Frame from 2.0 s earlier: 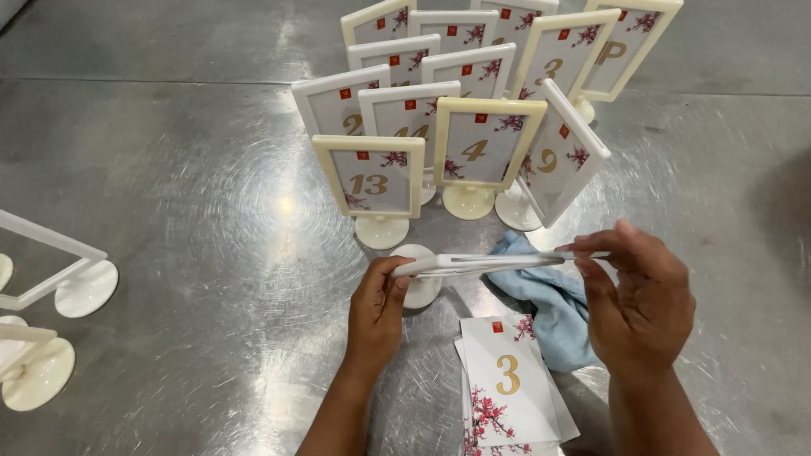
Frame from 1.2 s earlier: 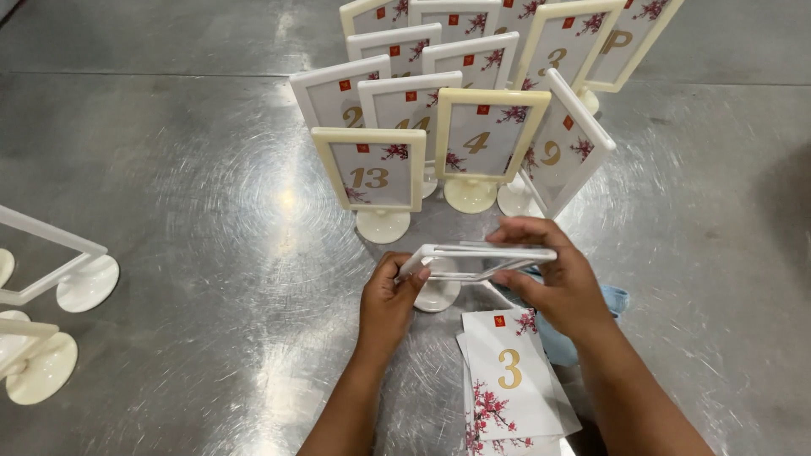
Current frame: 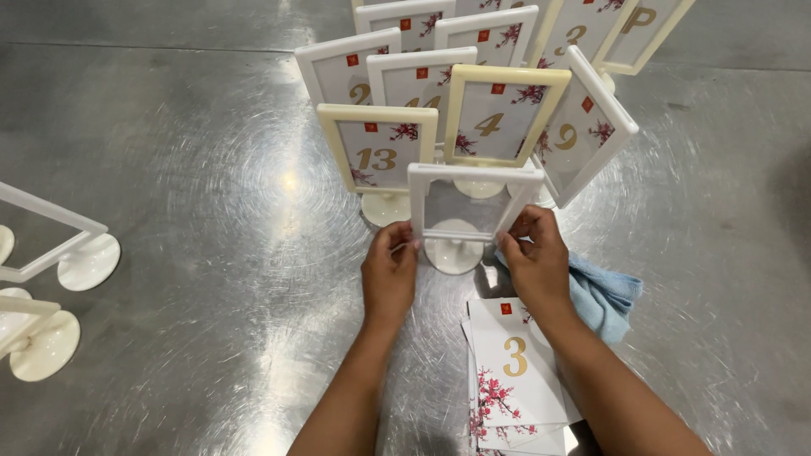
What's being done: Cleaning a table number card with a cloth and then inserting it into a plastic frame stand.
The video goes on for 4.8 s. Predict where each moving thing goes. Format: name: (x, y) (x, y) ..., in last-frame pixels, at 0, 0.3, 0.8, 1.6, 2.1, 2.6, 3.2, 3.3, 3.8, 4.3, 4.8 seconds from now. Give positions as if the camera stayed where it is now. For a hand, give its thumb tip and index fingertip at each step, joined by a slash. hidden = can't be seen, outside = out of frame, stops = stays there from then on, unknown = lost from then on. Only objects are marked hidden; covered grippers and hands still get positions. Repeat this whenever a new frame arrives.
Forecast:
white plastic frame stand: (465, 209) (459, 175) stops
number 3 card with blossoms: (516, 360) (516, 360) (516, 360) (516, 341) (494, 310) (481, 291) (488, 295) (487, 295) (479, 294) (465, 286) (457, 278)
light blue cloth: (592, 294) (592, 294) (592, 294) (592, 294) (595, 299) (525, 282) (478, 313) (477, 310) (478, 308) (492, 290) (484, 290)
left hand: (418, 246)/(409, 226) (444, 253)/(406, 200) (487, 338)/(483, 294) (486, 296)/(472, 293) (469, 294)/(525, 291) (441, 273)/(495, 258) (444, 284)/(490, 262) (441, 284)/(487, 256) (426, 269)/(491, 260) (427, 265)/(486, 250) (420, 260)/(475, 244)
right hand: (503, 235)/(515, 212) (497, 243)/(520, 186) (514, 349)/(512, 297) (528, 289)/(526, 282) (557, 269)/(565, 236) (542, 300)/(539, 247) (501, 315)/(478, 293) (503, 312)/(480, 290) (493, 319)/(477, 297) (523, 312)/(494, 282) (520, 316)/(492, 288)

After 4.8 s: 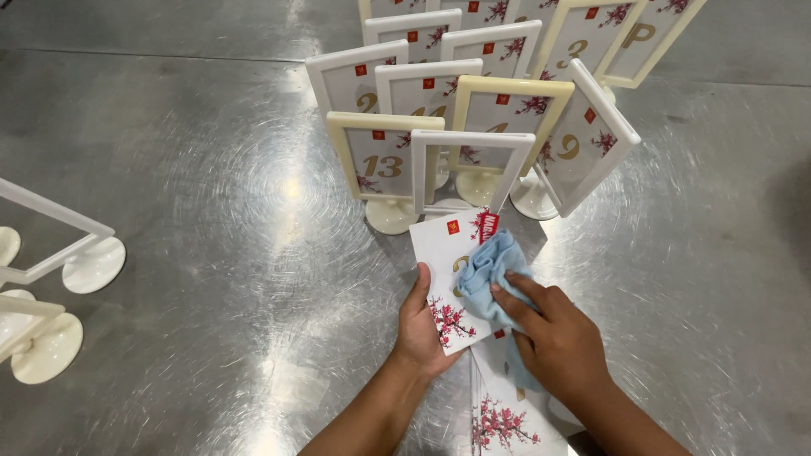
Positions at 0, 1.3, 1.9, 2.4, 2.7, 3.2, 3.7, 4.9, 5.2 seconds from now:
number 3 card with blossoms: (461, 279) (446, 269) (475, 283) (498, 306) (507, 304) (484, 290) (475, 286) (453, 267) (468, 279)
light blue cloth: (495, 280) (480, 300) (502, 279) (518, 272) (530, 265) (518, 266) (506, 274) (464, 321) (473, 306)
left hand: (424, 261)/(479, 247) (407, 263)/(462, 241) (428, 268)/(490, 254) (467, 292)/(512, 284) (456, 303)/(499, 269) (432, 276)/(494, 272) (437, 267)/(496, 257) (411, 263)/(462, 250) (426, 271)/(478, 275)
right hand: (523, 319)/(495, 290) (505, 334)/(482, 313) (525, 319)/(500, 289) (538, 312)/(516, 279) (551, 304)/(531, 270) (543, 301)/(517, 272) (531, 312)/(505, 281) (497, 345)/(464, 333) (505, 337)/(476, 322)

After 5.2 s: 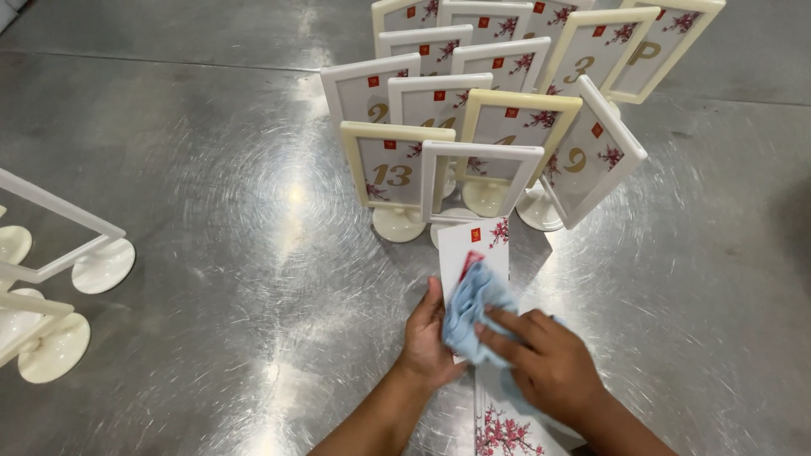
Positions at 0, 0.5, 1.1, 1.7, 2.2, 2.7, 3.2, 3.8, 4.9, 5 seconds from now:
number 3 card with blossoms: (475, 286) (489, 295) (511, 305) (487, 292) (473, 282) (450, 270) (480, 287) (479, 280) (452, 295) (445, 290)
light blue cloth: (479, 314) (487, 306) (496, 299) (491, 301) (506, 286) (497, 296) (493, 297) (563, 280) (582, 293) (563, 279)
left hand: (433, 278)/(485, 283) (444, 282)/(506, 279) (458, 297)/(513, 285) (430, 276)/(505, 275) (442, 272)/(494, 255) (413, 265)/(468, 242) (442, 276)/(501, 269) (467, 282)/(470, 279) (426, 295)/(472, 258) (407, 284)/(464, 247)
right hand: (511, 346)/(482, 329) (514, 336)/(491, 321) (515, 331)/(497, 312) (522, 334)/(490, 314) (532, 324)/(505, 299) (532, 329)/(495, 311) (521, 331)/(493, 311) (556, 301)/(545, 275) (502, 354)/(500, 304) (544, 303)/(570, 258)

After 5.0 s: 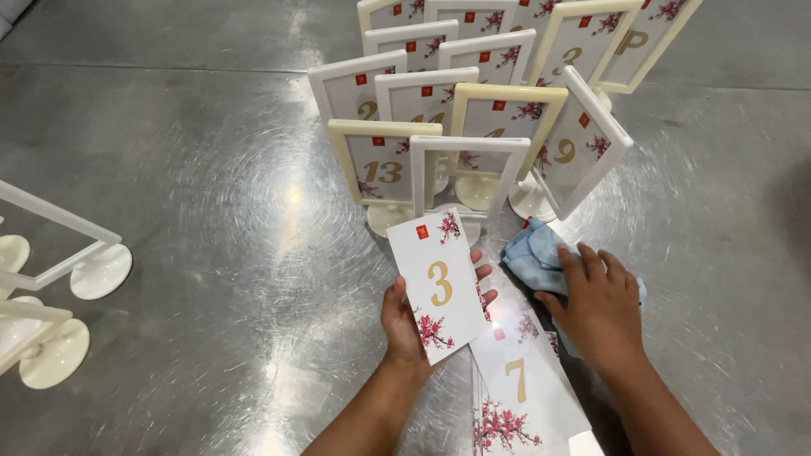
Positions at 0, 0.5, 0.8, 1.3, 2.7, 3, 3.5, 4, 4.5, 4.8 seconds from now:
number 3 card with blossoms: (438, 285) (461, 290) (453, 282) (447, 278) (485, 303) (496, 298) (492, 308) (490, 302) (485, 299) (478, 292)
light blue cloth: (558, 271) (472, 300) (481, 293) (482, 290) (514, 268) (485, 292) (508, 273) (517, 269) (515, 270) (462, 315)
left hand: (400, 280)/(457, 242) (424, 278)/(480, 261) (411, 269)/(472, 244) (405, 267)/(465, 240) (447, 283)/(505, 276) (443, 287)/(505, 274) (456, 294)/(502, 285) (443, 284)/(499, 274) (440, 280)/(492, 276) (429, 274)/(490, 281)
right hand: (540, 296)/(564, 250) (495, 346)/(465, 317) (516, 330)/(480, 306) (515, 327)/(484, 308) (542, 309)/(514, 280) (507, 326)/(485, 306) (535, 316)/(509, 287) (543, 311)/(517, 277) (538, 312)/(512, 280) (494, 346)/(463, 333)

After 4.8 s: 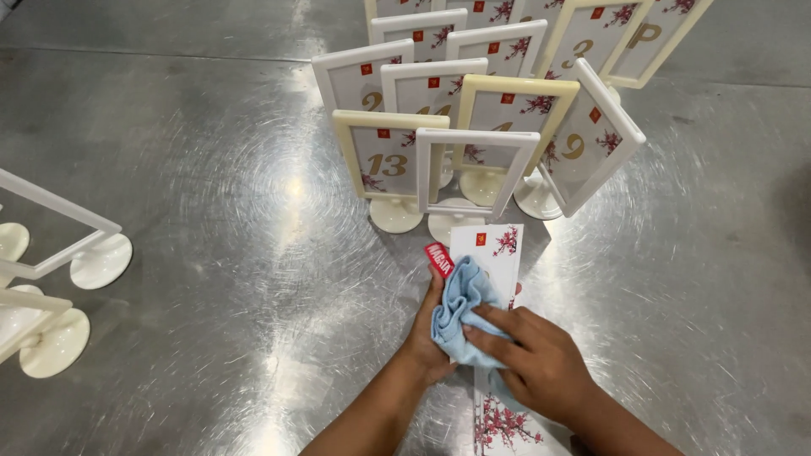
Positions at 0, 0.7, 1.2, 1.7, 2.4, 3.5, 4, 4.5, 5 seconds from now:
number 3 card with blossoms: (483, 289) (466, 278) (447, 269) (439, 262) (464, 274) (458, 271) (502, 271) (534, 266) (552, 265)
light blue cloth: (468, 313) (496, 277) (489, 284) (466, 307) (478, 300) (543, 252) (591, 284) stops
left hand: (434, 270)/(495, 278) (428, 259)/(486, 251) (407, 254)/(464, 235) (394, 255)/(446, 233) (418, 265)/(477, 253) (464, 272)/(484, 267) (489, 283)/(489, 293) (501, 313)/(494, 321) (476, 308)/(490, 295)
right hand: (499, 345)/(468, 331) (528, 316)/(498, 289) (519, 322)/(486, 298) (501, 339)/(468, 321) (514, 328)/(479, 312) (538, 282)/(546, 252) (543, 284)/(534, 297) (571, 273)/(571, 279) (587, 278)/(606, 224)

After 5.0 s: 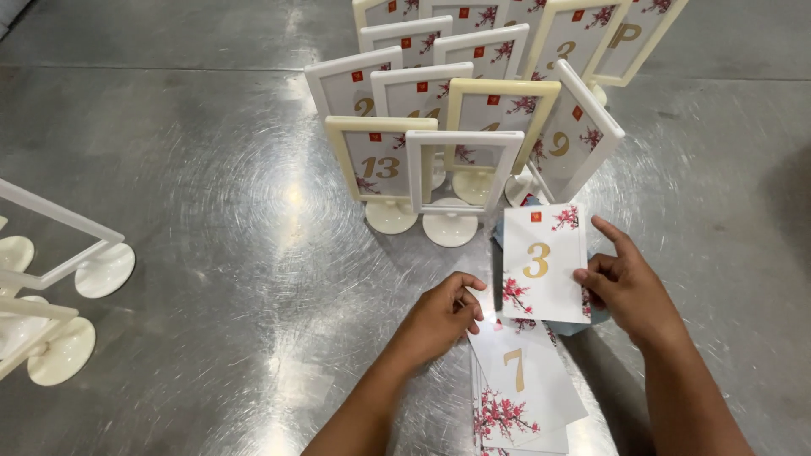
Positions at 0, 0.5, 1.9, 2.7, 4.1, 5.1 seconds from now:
white plastic frame stand: (459, 177) (459, 177) (473, 240) (419, 220) (455, 243) (461, 249)
number 3 card with blossoms: (545, 262) (519, 280) (519, 306) (508, 324) (582, 208) (536, 226)
left hand: (472, 306)/(485, 293) (425, 237)/(390, 198) (433, 249)/(434, 244) (379, 236)/(382, 233) (410, 254)/(411, 247) (419, 258)/(421, 250)
right hand: (578, 273)/(595, 220) (511, 238)/(527, 183) (506, 236)/(504, 232) (498, 309)/(494, 245) (643, 209)/(664, 204) (581, 232)/(587, 227)

